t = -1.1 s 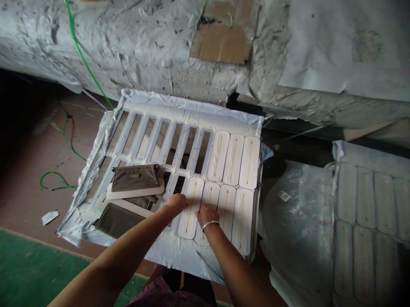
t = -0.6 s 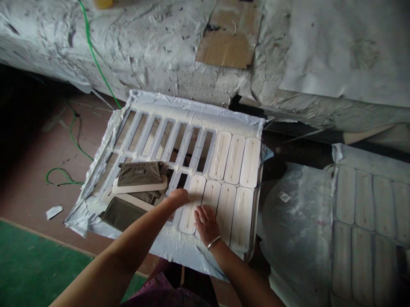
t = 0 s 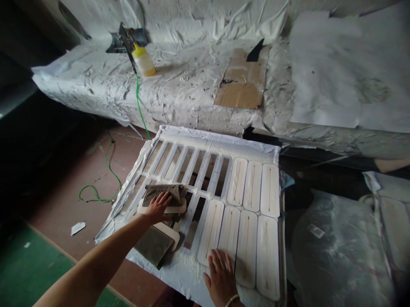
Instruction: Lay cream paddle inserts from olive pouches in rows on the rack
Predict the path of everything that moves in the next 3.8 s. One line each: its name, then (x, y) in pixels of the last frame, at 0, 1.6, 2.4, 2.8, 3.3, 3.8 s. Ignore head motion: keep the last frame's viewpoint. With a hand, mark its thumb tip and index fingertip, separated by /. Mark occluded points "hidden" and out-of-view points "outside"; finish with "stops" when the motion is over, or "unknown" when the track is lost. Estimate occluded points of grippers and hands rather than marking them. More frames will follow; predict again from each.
olive pouch with cream paddle insert: (164, 199) (164, 224) (195, 218) (193, 224) (194, 219) (195, 220)
right hand: (208, 270)/(206, 254) (194, 217)/(189, 214) (205, 221)/(198, 225) (199, 231)/(198, 231) (200, 227)/(199, 226) (201, 225)/(200, 229)

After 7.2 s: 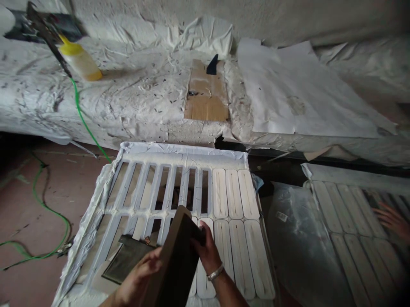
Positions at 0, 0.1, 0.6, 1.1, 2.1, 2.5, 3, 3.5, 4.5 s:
olive pouch with cream paddle insert: (174, 260) (188, 255) (211, 240) (207, 231) (209, 189) (204, 192) stops
olive pouch with cream paddle insert: (126, 261) (126, 261) (126, 261) (126, 261) (126, 261) (126, 261) (126, 261) (126, 261) (141, 263)
left hand: (162, 250)/(177, 248) (174, 242)/(189, 244) (210, 240)/(212, 225) (208, 238)/(227, 222) (206, 194)/(206, 196) (204, 195)/(199, 201) (204, 195)/(200, 200) (204, 195)/(199, 199) (122, 269)/(115, 253)
right hand: (192, 238)/(199, 222) (202, 229)/(210, 216) (228, 218)/(233, 207) (240, 224)/(230, 216) (212, 189)/(212, 192) (212, 197)/(212, 198) (212, 197)/(214, 199) (216, 194)/(217, 200) (165, 263)/(161, 246)

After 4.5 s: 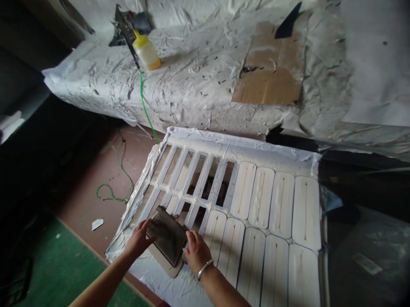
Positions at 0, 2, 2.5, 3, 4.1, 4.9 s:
olive pouch with cream paddle insert: (167, 239) outside (219, 223) (222, 175) (227, 182) (228, 187)
right hand: (186, 249)/(186, 232) outside (237, 222)/(233, 217) (228, 182)/(232, 187) (229, 190)/(234, 194) (230, 200)/(231, 191)

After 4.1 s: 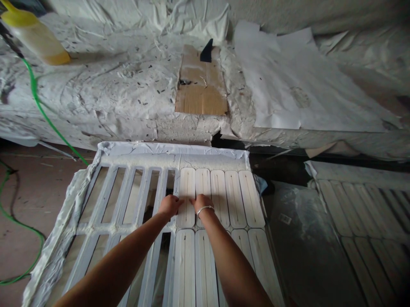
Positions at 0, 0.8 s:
right hand: (191, 199)/(196, 202) (194, 210)/(193, 201)

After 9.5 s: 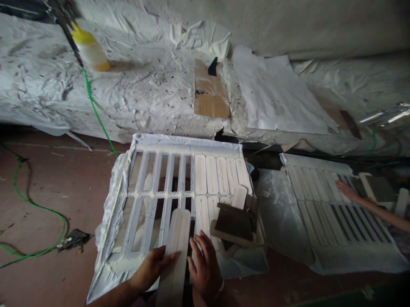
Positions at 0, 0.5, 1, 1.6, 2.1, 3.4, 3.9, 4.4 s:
olive pouch with cream paddle insert: (175, 254) (202, 231) (190, 219) (189, 220) stops
left hand: (178, 253)/(178, 257) (196, 232)/(198, 232) (183, 218)/(184, 218) (183, 219)/(183, 222) (184, 219)/(183, 224) (184, 220)/(184, 224) (183, 219)/(182, 224) (185, 221)/(181, 222)
right hand: (192, 253)/(190, 239) (205, 232)/(201, 230) unknown

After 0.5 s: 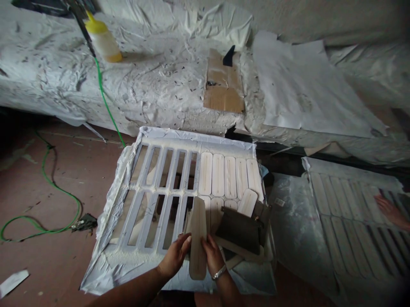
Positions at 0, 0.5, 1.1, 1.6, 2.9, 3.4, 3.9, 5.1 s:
olive pouch with cream paddle insert: (197, 238) (188, 222) stops
left hand: (191, 237)/(194, 237) (180, 219)/(182, 218) (181, 219)/(181, 223) (182, 220)/(181, 225) (182, 221)/(182, 225) (182, 220)/(181, 225) (183, 222)/(180, 222) (193, 249)/(195, 223)

